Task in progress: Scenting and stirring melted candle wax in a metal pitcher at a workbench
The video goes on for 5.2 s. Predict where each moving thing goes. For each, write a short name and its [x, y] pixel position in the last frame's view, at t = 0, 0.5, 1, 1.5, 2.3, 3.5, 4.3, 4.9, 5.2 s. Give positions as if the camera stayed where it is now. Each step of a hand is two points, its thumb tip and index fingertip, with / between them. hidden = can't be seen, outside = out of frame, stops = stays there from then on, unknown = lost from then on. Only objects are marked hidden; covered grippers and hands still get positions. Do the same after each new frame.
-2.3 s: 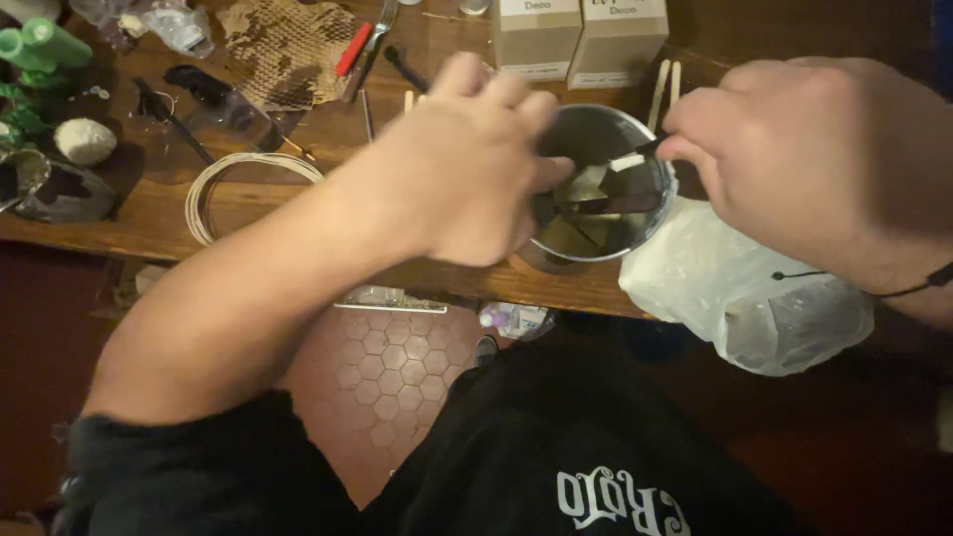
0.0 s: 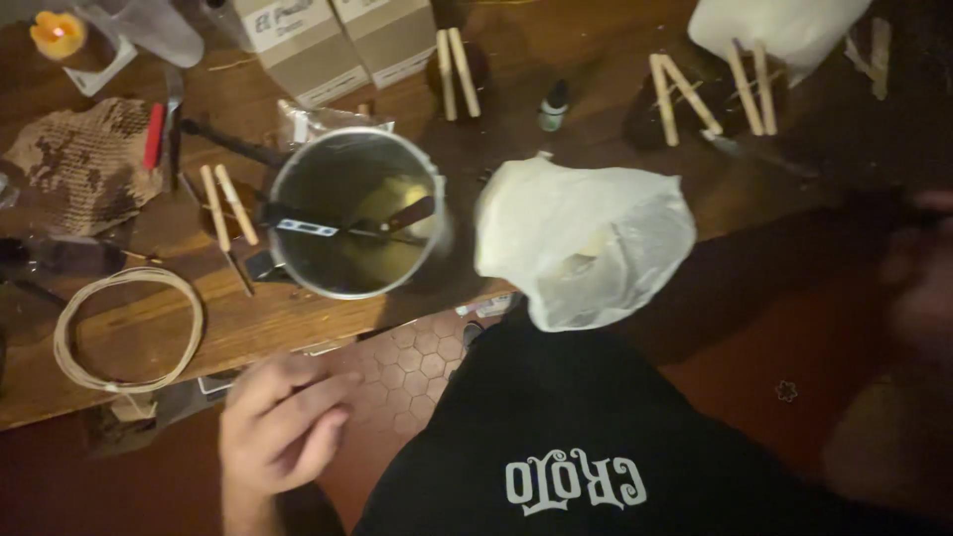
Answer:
small white plastic bag of wax: [584, 241] [584, 241] [567, 240] [547, 227] [550, 211] [523, 196] [527, 206] [551, 211] [560, 213]
black-handled knife: [816, 176] [718, 176] [621, 177] stops
left hand: [340, 411]/[354, 382] [544, 342]/[554, 300] [534, 306]/[558, 241] [516, 301]/[496, 294] [522, 234]/[533, 247] [563, 246]/[554, 245] [544, 245]/[533, 254] [539, 278]/[546, 271] [542, 292]/[540, 280]
right hand: [950, 216]/[919, 198] [695, 207]/[678, 201] [603, 262]/[588, 208] [630, 256]/[623, 250] [566, 267]/[564, 265] [551, 240]/[543, 237] [569, 246]/[554, 238] [561, 270]/[563, 265] [599, 264]/[592, 262]

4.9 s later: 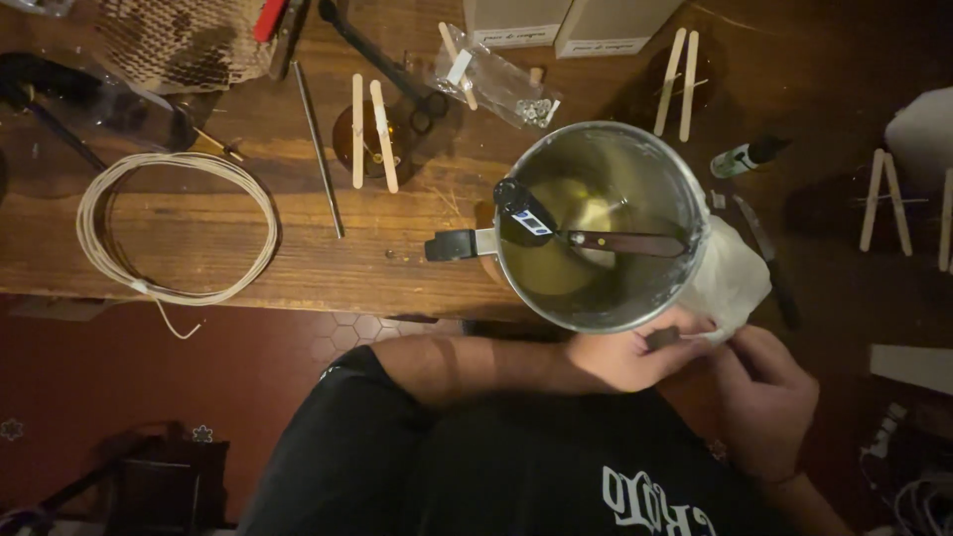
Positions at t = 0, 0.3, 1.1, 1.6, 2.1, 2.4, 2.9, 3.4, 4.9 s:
small white plastic bag of wax: [727, 275] [730, 279] [724, 280] [710, 270] [728, 282] [724, 283] [713, 282] [719, 289] outside
left hand: [704, 347]/[707, 339] [701, 362]/[700, 347] [697, 353]/[697, 347] [711, 345]/[713, 336] [720, 339]/[708, 332] [699, 308]/[695, 298] [681, 326]/[690, 317] [684, 340]/[685, 334] outside
right hand: [708, 337]/[710, 332] [742, 342]/[735, 338] [714, 343]/[747, 333] [726, 323]/[753, 313] [714, 303]/[726, 284] [715, 305]/[720, 294] [717, 327]/[713, 306] [706, 329]/[712, 326] [791, 333]/[780, 333]

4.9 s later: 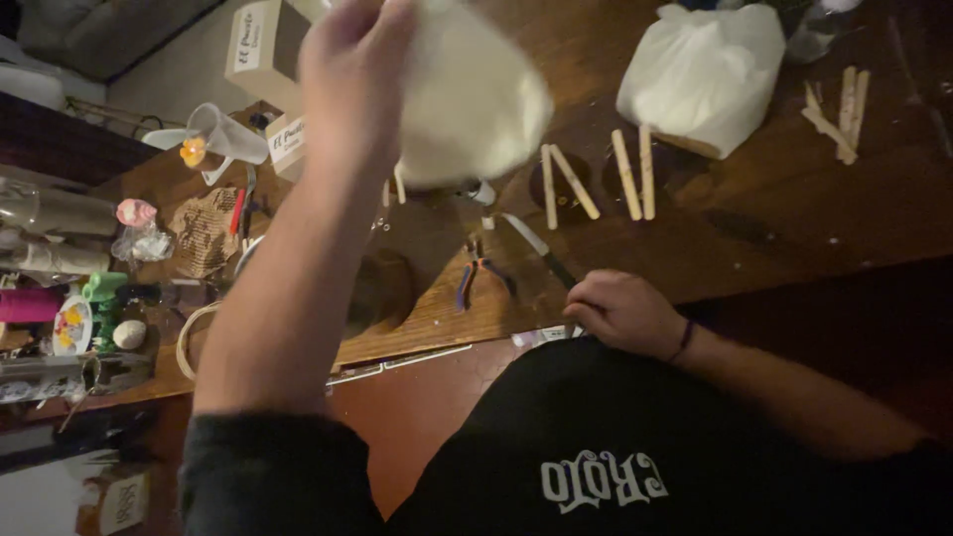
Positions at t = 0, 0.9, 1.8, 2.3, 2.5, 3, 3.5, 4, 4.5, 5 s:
small white plastic bag of wax: [469, 97] [591, 33] stops
black-handled knife: [545, 255] [548, 250] [402, 325] [382, 314] [372, 318] [395, 296] [391, 299] [392, 271] [353, 225] [310, 246]
left hand: [403, 5]/[381, 50] [491, 126]/[491, 114] [453, 501]/[460, 498] [422, 470]/[430, 462] [419, 464]/[424, 469] [419, 459]/[422, 464] [423, 455]/[424, 461] [430, 460]/[433, 471] [432, 474]/[438, 479] [434, 470]/[442, 482]
right hand: [567, 310]/[572, 312] [550, 300]/[558, 265] [403, 342]/[386, 309] [384, 329]/[367, 305] [374, 337]/[351, 313] [397, 315]/[379, 291] [385, 315]/[370, 290] [387, 298]/[362, 274] [334, 231]/[315, 233] [281, 255]/[281, 260]

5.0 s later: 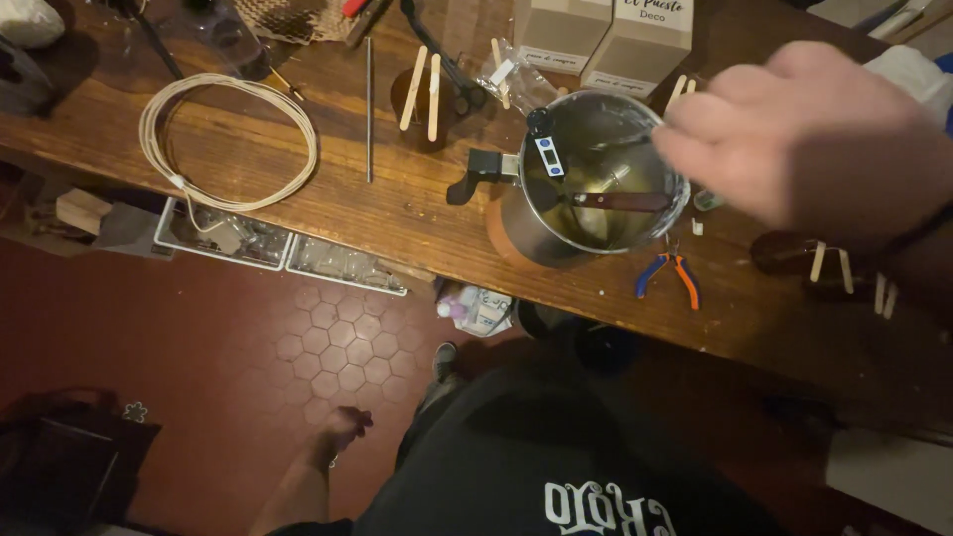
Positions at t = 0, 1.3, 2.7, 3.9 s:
black-handled knife: [640, 140] [644, 114] [732, 87] [656, 152]
right hand: [720, 147]/[695, 148] [723, 167]/[686, 118] [814, 84]/[766, 63] [747, 154]/[743, 161]

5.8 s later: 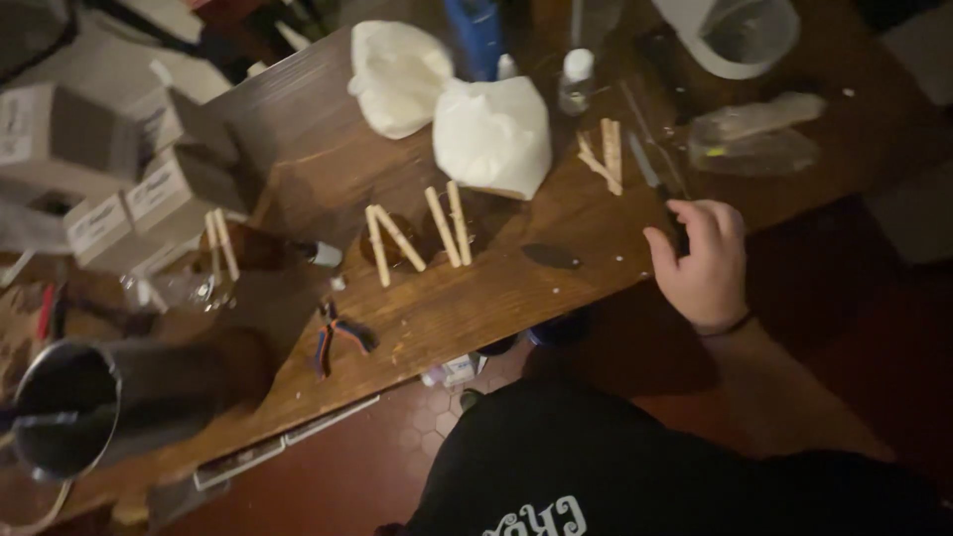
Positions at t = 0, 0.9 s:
right hand: [646, 228]/[670, 204] [515, 84]/[508, 82]

